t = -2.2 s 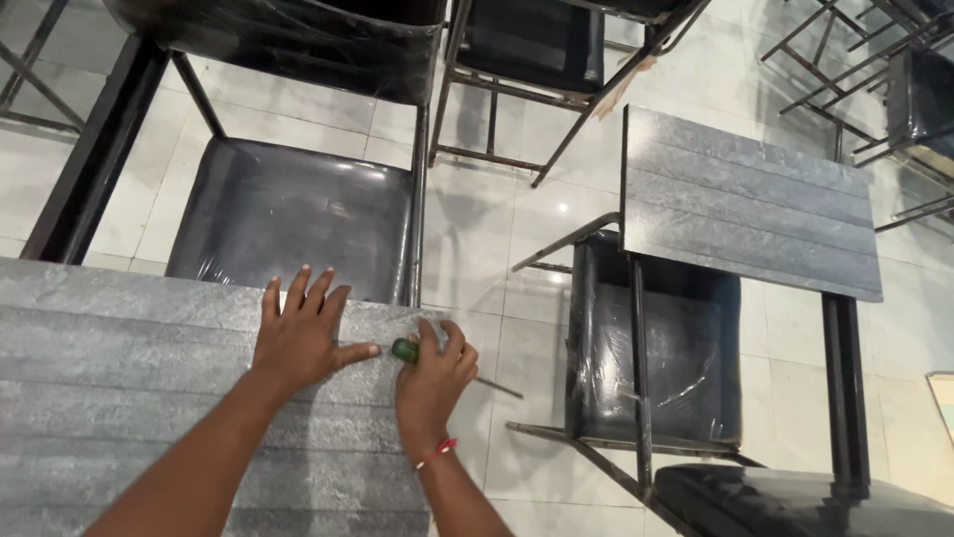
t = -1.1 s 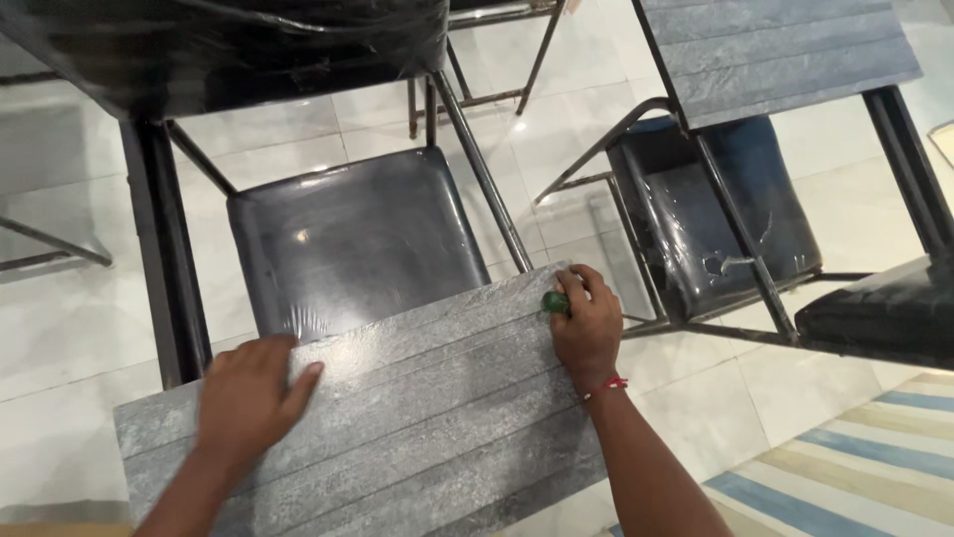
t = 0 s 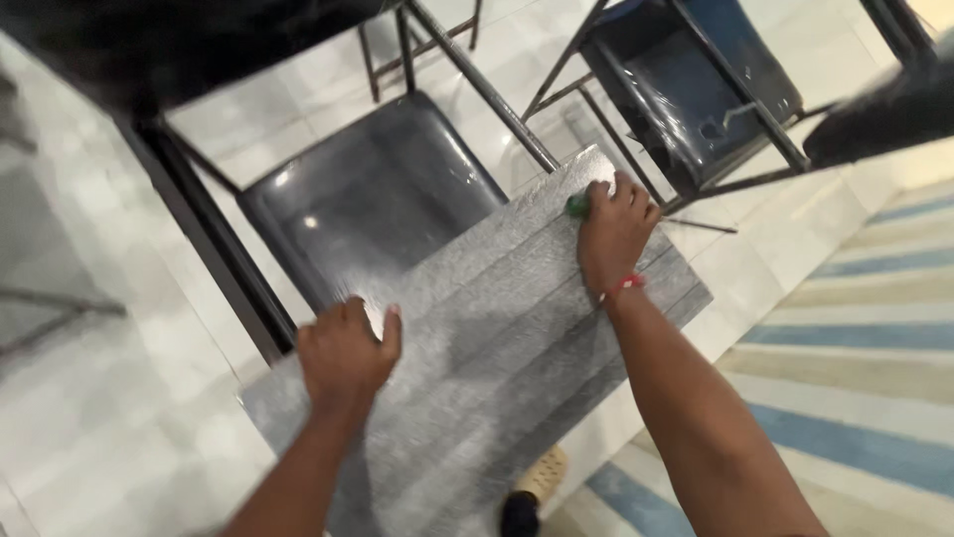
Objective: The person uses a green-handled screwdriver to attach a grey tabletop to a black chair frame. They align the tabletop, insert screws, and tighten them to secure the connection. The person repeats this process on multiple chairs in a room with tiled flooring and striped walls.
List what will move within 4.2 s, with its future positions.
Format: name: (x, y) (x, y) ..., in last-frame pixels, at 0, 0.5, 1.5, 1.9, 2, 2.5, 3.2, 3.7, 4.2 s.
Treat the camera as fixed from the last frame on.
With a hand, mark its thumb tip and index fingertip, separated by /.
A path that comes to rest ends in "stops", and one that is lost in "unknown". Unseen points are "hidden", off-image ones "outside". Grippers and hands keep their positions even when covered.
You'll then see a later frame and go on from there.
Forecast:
green-handled screwdriver: (623, 213) (450, 397) (463, 383) (483, 374) (480, 375) (468, 399) (424, 438) (459, 447) (464, 455)
grey wood-pattern tabletop: (470, 358) (493, 349) (513, 337) (525, 312) (523, 312) (510, 329) (530, 303) (528, 299) (520, 322)
left hand: (391, 309)/(360, 321) (390, 318)/(362, 322) (408, 312)/(377, 314) (419, 298)/(386, 310) (416, 298)/(382, 310) (428, 290)/(394, 290) (466, 243)/(425, 232) (468, 294)/(443, 219) (440, 382)/(488, 324)
right hand: (591, 208)/(589, 189) (422, 376)/(425, 343) (421, 367)/(439, 340) (440, 351)/(462, 331) (438, 354)/(461, 334) (449, 377)/(475, 362) (427, 398)/(430, 401) (455, 404)/(457, 409) (464, 412)/(467, 417)

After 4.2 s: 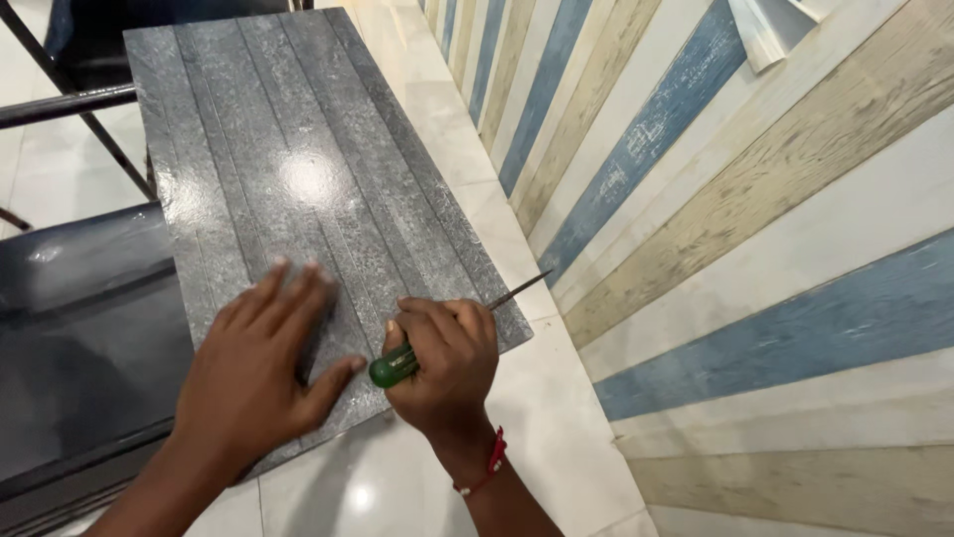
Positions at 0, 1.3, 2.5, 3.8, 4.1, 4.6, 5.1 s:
green-handled screwdriver: (440, 339) (530, 512) (390, 398) (492, 368) (485, 366) (481, 368) (473, 367)
grey wood-pattern tabletop: (306, 216) (372, 242) (364, 193) (349, 215) (350, 216) (352, 218) (347, 224)
left hand: (352, 352)/(307, 270) (315, 305)/(337, 225) (346, 256)/(339, 191) (371, 264)/(366, 236) (372, 262)/(370, 236) (377, 259)/(374, 235) (378, 266)/(366, 241)
right hand: (389, 322)/(397, 321) (535, 490)/(537, 465) (379, 386)/(403, 394) (510, 385)/(506, 365) (504, 386)/(501, 364) (496, 387)/(495, 366) (486, 384)/(490, 365)

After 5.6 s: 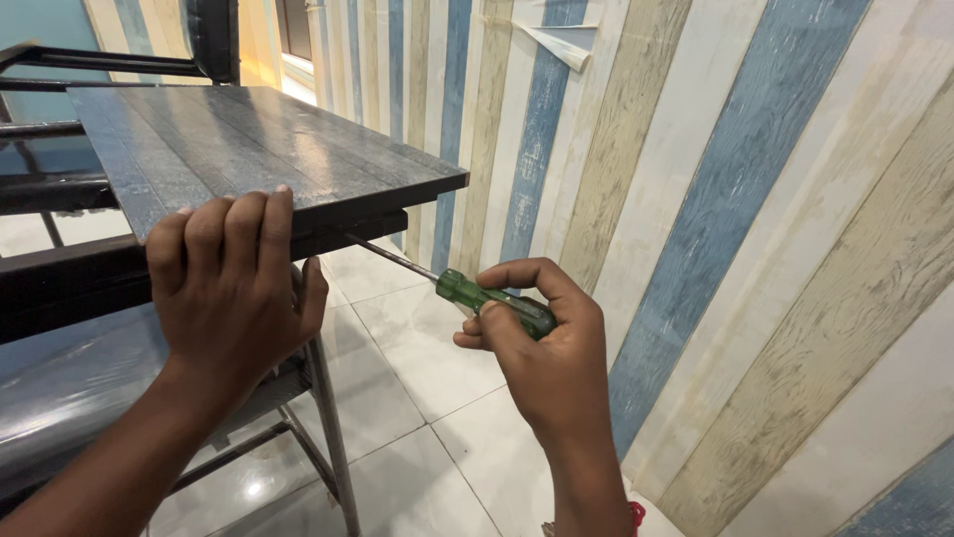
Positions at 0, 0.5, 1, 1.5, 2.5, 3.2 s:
green-handled screwdriver: (464, 291) (444, 291) (449, 286) (473, 284) (426, 327) (427, 312)
grey wood-pattern tabletop: (249, 151) (253, 145) (253, 145) (254, 145) (222, 183) (222, 183)
left hand: (300, 253)/(275, 191) (305, 254)/(274, 189) (309, 254)/(278, 190) (309, 260)/(276, 193) (347, 248)/(358, 277) (333, 239)/(363, 255)
right hand: (491, 300)/(480, 283) (465, 314)/(458, 289) (476, 306)/(467, 285) (514, 294)/(498, 281) (444, 378)/(407, 335) (442, 305)/(452, 306)

